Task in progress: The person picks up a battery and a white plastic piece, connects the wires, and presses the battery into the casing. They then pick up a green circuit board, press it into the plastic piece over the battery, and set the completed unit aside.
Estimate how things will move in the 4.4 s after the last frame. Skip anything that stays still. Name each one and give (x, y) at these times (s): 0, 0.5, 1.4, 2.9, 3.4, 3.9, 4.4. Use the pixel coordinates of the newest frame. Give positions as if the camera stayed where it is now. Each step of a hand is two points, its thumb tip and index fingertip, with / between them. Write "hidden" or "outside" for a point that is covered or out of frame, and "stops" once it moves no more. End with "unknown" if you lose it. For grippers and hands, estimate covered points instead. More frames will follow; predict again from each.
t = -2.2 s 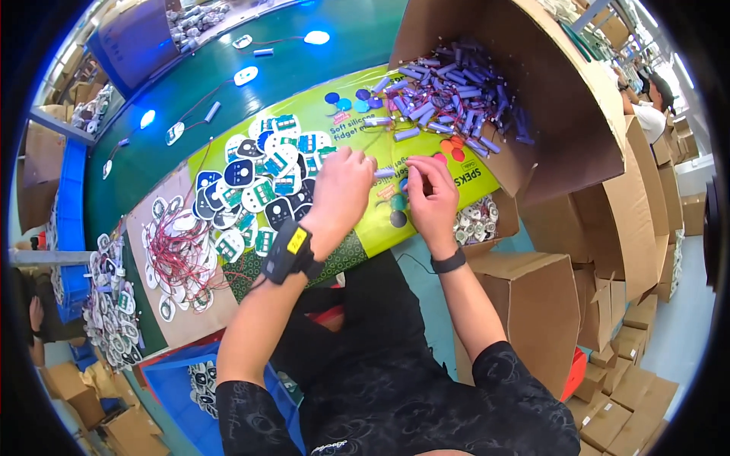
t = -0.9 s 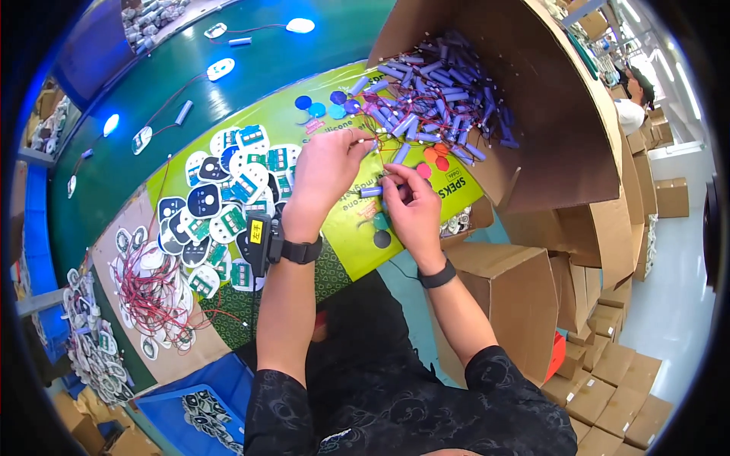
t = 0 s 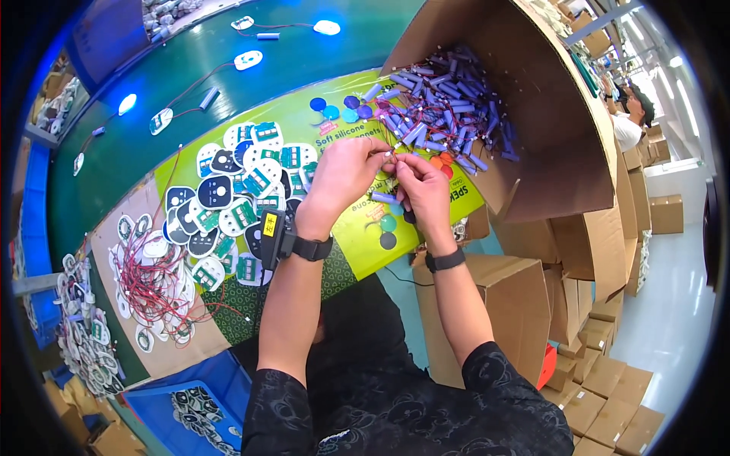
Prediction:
purple battery with wire lead: (384, 197) (387, 205) (388, 194) (383, 175) (385, 167) (394, 167) (383, 165)
second purple battery with wire lead: hidden hidden (382, 181) hidden (388, 192) (393, 194) (394, 191)
left hand: (382, 154)/(383, 149) (388, 158)/(393, 145) (383, 149)/(382, 142) (373, 143)/(377, 137) (376, 149)/(382, 133) (386, 171)/(388, 153) (377, 145)/(386, 138)
right hand: (398, 163)/(392, 158) (402, 169)/(399, 163) (411, 162)/(404, 157) (396, 174)/(384, 156) (397, 173)/(394, 165) (409, 173)/(416, 165) (417, 169)/(412, 160)

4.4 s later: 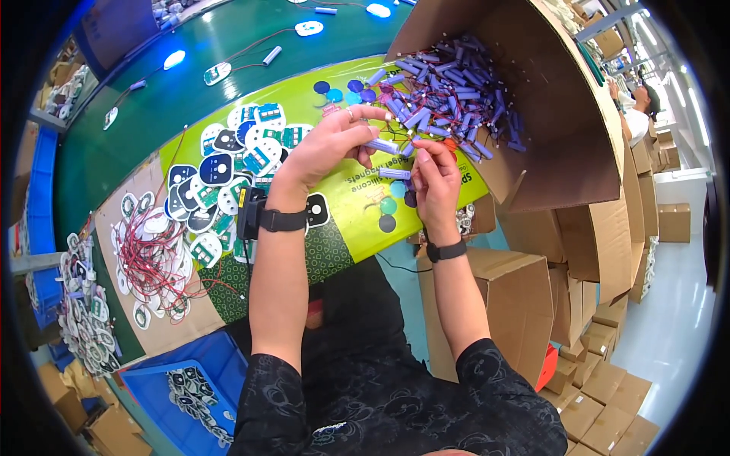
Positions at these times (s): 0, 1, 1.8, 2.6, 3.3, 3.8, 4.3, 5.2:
purple battery with wire lead: (384, 147) (400, 154) (430, 161) (422, 156) (418, 159) (414, 158) (422, 158) (403, 167)
second purple battery with wire lead: (395, 173) (399, 164) (411, 144) (389, 161) (384, 164) (394, 164) (396, 152) (384, 156)
left hand: (378, 126)/(388, 121) (390, 166)/(395, 117) (397, 146)/(401, 133) (403, 146)/(408, 123) (396, 141)/(394, 132) (380, 135)/(385, 129) (385, 117)/(390, 103) (394, 116)/(390, 102)
right hand: (420, 153)/(414, 144) (413, 152)/(408, 136) (453, 142)/(437, 138) (435, 144)/(427, 127) (429, 150)/(421, 132) (413, 154)/(411, 142) (423, 150)/(421, 137) (405, 168)/(409, 150)

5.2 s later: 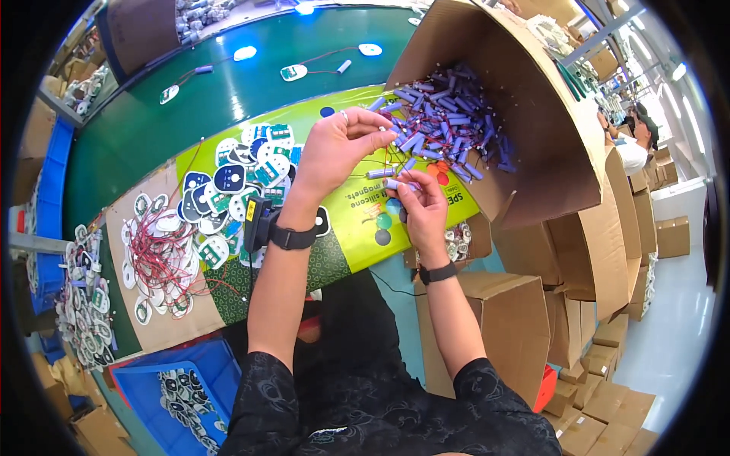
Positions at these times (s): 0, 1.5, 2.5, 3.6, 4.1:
purple battery with wire lead: (399, 185) (312, 328) hidden (330, 293) (335, 287)
white panel with green circuit board: hidden (241, 264) (260, 272) (287, 263) (283, 261)
left hand: (391, 136)/(389, 124) (274, 325)/(256, 296) (278, 271)/(248, 243) (301, 270)/(303, 263) (288, 259)/(286, 231)
right hand: (401, 185)/(405, 170) (313, 321)/(309, 312) (330, 295)/(329, 287) (315, 272)/(317, 265) (314, 257)/(312, 250)

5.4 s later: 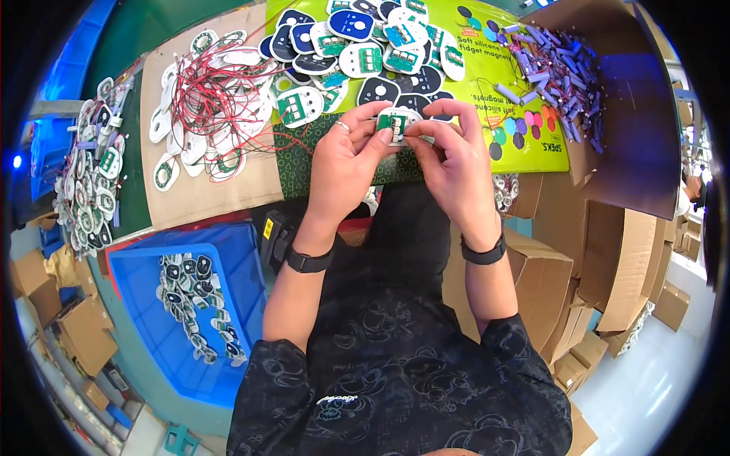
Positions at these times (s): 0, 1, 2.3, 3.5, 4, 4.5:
second white plastic light piece with red wire: hidden hidden hidden (163, 164) (164, 139) (247, 100)
left hand: (386, 129)/(387, 104) (384, 128)/(383, 101) (402, 126)/(400, 105) (395, 130)/(393, 106) stops
right hand: (416, 139)/(415, 130) (407, 139)/(406, 130) (186, 208)/(171, 173) unknown

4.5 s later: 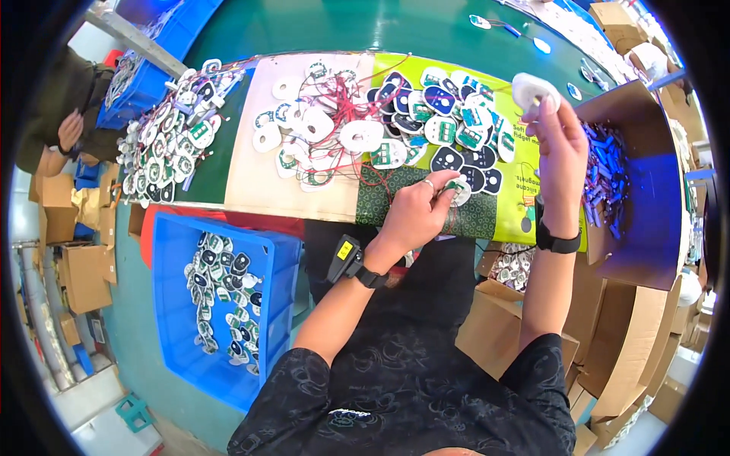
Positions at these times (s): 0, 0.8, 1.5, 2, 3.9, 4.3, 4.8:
purple battery with wire lead: (445, 237) (445, 237) (438, 236) hidden (396, 226) (385, 218) (422, 252)
white panel with green circuit board: (456, 189) (452, 198) (450, 196) (447, 202) (394, 179) (374, 174) (428, 220)
white plastic light piece with red wire: (535, 93) (515, 208) (515, 213) hidden hidden hidden (486, 216)
second white plastic light piece with red wire: (362, 136) (373, 157) stops
left hand: (450, 193)/(452, 177) (445, 194)/(445, 169) (440, 187)/(447, 158) (439, 185)/(442, 154) (384, 128)/(398, 131) (361, 123)/(380, 125) (447, 166)/(449, 173)
right hand: (546, 104)/(533, 94) (515, 213)/(517, 205) (512, 218)/(520, 207) (447, 148)/(447, 136) (430, 119)/(427, 111) (422, 123)/(422, 120) (491, 153)/(480, 152)

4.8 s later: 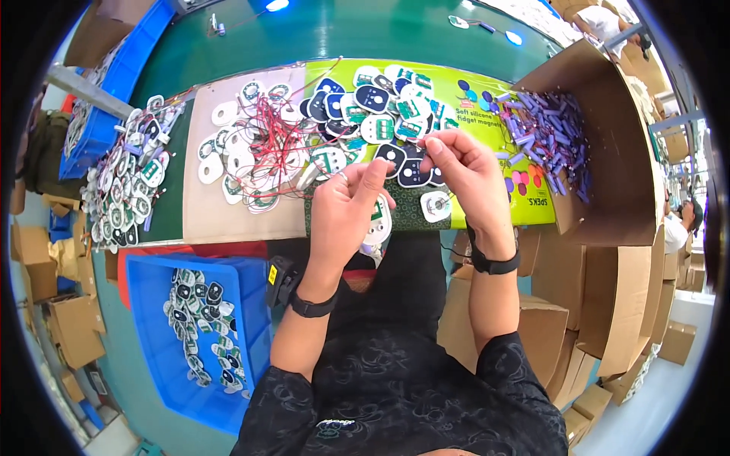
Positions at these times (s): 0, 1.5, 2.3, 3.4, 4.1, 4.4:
purple battery with wire lead: (375, 254) hidden (409, 233) (404, 234) (409, 235) (414, 237)
white panel with green circuit board: (375, 221) (397, 196) (407, 191) (408, 192) (417, 202) (420, 210)
white plastic light piece with red wire: (436, 206) (429, 243) hidden hidden (440, 236) (440, 239)
left hand: (385, 163)/(391, 169) (382, 164)/(401, 171) (401, 187)/(403, 171) (403, 190)/(407, 172) (408, 197)/(405, 178) (409, 206)/(403, 182)
right hand: (431, 141)/(421, 142) (409, 204)/(410, 197) (420, 195)/(422, 187) (421, 192)/(422, 185) (441, 204)/(440, 188) (468, 212)/(454, 196)

